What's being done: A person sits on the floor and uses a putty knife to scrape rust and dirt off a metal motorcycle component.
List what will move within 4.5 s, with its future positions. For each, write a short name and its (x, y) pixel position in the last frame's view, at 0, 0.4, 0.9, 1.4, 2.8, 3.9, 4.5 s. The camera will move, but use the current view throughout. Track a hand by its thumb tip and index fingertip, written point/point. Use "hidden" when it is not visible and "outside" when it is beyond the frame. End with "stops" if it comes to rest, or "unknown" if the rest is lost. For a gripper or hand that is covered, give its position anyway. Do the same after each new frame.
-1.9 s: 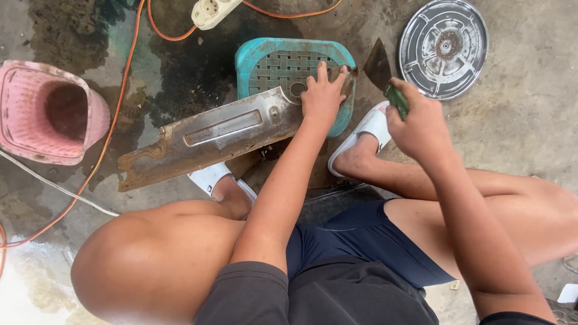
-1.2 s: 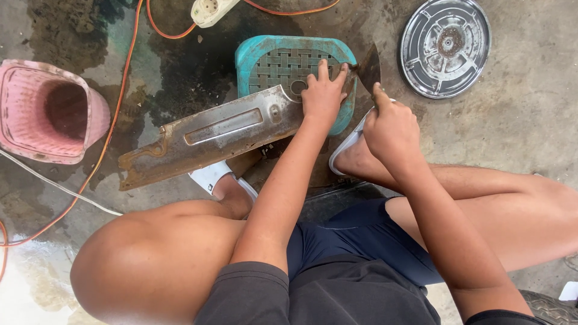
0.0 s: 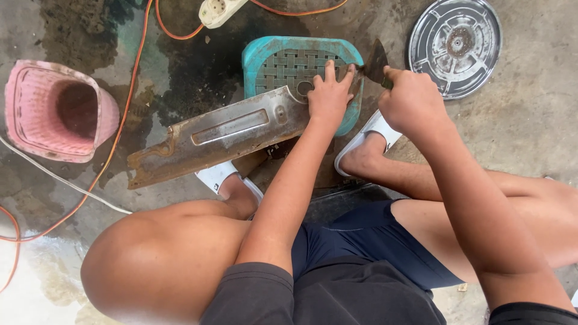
green-handled putty knife: (383, 78) (380, 83) (402, 94) (389, 93) (382, 98) (388, 56) (403, 50)
long rusty metal chain guard: (246, 130) (244, 130) (243, 130) (243, 129) (252, 138) (255, 145) (253, 143)
right hand: (392, 91)/(387, 72) (385, 100)/(381, 79) (408, 120)/(406, 92) (393, 118)/(392, 91) (378, 125)/(379, 106) (411, 75)/(400, 56) (429, 59)/(418, 38)

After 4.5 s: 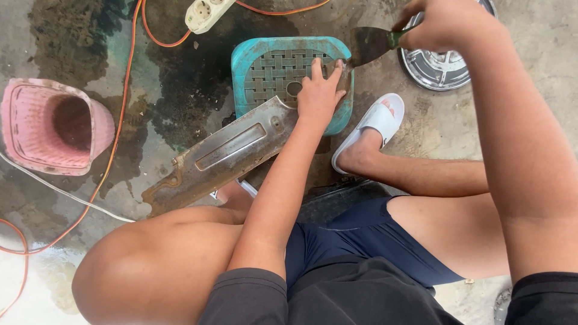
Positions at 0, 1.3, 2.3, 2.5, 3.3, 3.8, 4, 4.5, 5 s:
green-handled putty knife: (387, 41) (389, 47) (390, 54) (385, 76) (372, 85) (377, 78) (376, 79) (393, 72) (373, 95)
left hand: (340, 93)/(339, 61) (335, 95)/(323, 61) (337, 93)/(326, 61) (341, 91)/(327, 63) (341, 93)/(327, 65) (342, 93)/(329, 67) stops
right hand: (412, 48)/(401, 27) (416, 57)/(403, 42) (404, 68)/(403, 49) (396, 91)/(391, 73) (376, 110)/(378, 88) (388, 104)/(390, 76) (392, 100)/(388, 82) (411, 94)/(408, 78) (374, 125)/(372, 104)

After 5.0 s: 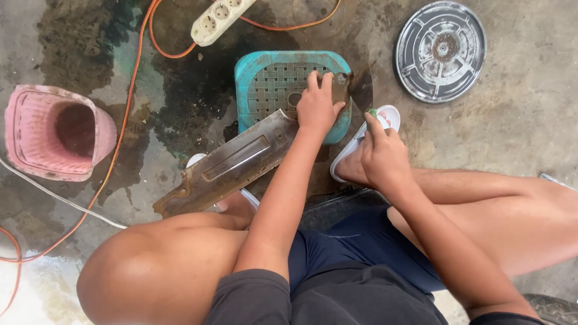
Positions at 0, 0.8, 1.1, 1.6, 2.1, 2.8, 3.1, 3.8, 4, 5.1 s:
green-handled putty knife: (367, 107) (364, 111) (359, 108) (357, 105) (363, 106) (361, 105) (359, 108) (367, 102) (367, 103) (388, 44)
right hand: (368, 135)/(366, 115) (353, 138)/(351, 116) (343, 134)/(348, 120) (344, 134)/(348, 120) (353, 139)/(357, 123) (350, 133)/(353, 118) (349, 139)/(353, 124) (359, 133)/(361, 116) (356, 133)/(359, 117) (425, 41)/(431, 32)

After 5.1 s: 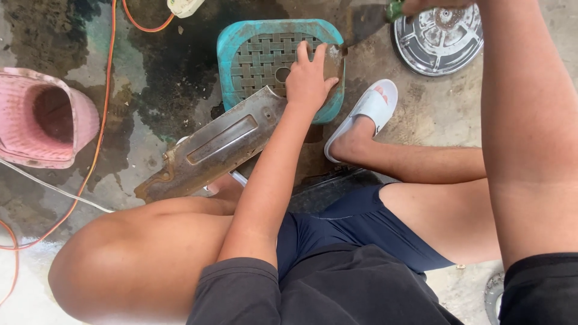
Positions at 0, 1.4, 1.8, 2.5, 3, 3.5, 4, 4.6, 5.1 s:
green-handled putty knife: (383, 16) (357, 63) (368, 66) (363, 77) (364, 80) (360, 80) (355, 81) (365, 74) (364, 70)
right hand: (422, 12)/(429, 2) (369, 93)/(364, 67) (379, 90)/(383, 70) (368, 111)/(373, 86) (367, 112)/(376, 89) (363, 110)/(372, 91) (351, 111)/(365, 91) (374, 103)/(377, 83) (375, 100)/(375, 82)

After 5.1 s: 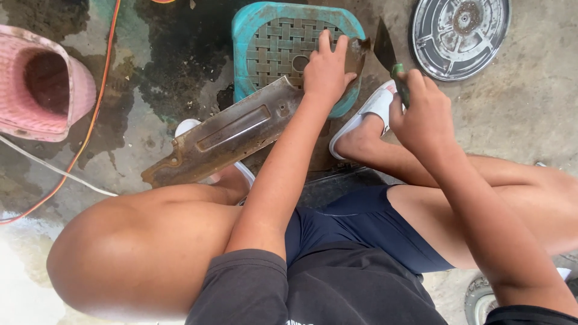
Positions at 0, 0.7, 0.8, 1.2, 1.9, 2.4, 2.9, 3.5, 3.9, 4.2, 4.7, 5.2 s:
green-handled putty knife: (392, 65) (386, 71) (382, 71) (396, 74) (387, 72) (427, 55) (397, 73) (400, 74) (419, 62) (460, 48) (425, 59) (385, 33)
long rusty metal chain guard: (251, 126) (250, 126) (251, 126) (253, 127) (257, 125) (258, 126) (267, 109) (277, 116) (272, 112) (252, 62) (262, 62) (245, 62)
left hand: (347, 76)/(342, 40) (347, 76)/(341, 39) (347, 77)/(341, 40) (348, 78)/(343, 41) (351, 79)/(347, 42) (351, 79)/(346, 41) (352, 65)/(345, 24) (269, 102)/(248, 92) (256, 114)/(247, 109) (231, 66)/(225, 57) (244, 58)/(241, 46) (261, 70)/(246, 30)
right hand: (400, 97)/(403, 78) (386, 107)/(392, 76) (376, 108)/(385, 80) (402, 105)/(405, 81) (378, 104)/(389, 82) (443, 78)/(442, 62) (405, 105)/(408, 83) (404, 92)/(409, 72) (426, 79)/(435, 60) (471, 61)/(506, 47) (442, 62)/(474, 40) (405, 46)/(430, 30)

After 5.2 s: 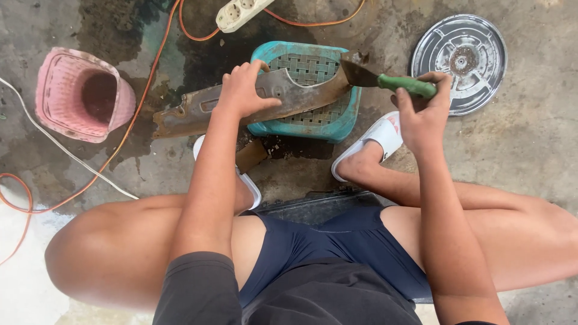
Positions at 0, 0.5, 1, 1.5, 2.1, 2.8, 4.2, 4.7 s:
green-handled putty knife: (381, 81) (384, 69) (349, 85) (340, 91) (346, 97) (329, 104) (334, 107) (333, 105)
left hand: (276, 105)/(265, 72) (287, 121)/(280, 66) (286, 118)/(285, 66) stops
right hand: (400, 94)/(422, 82) (410, 69)/(434, 53) (373, 84)/(391, 65) (361, 93)/(379, 73) (367, 104)/(387, 85) (347, 118)/(366, 101) stops

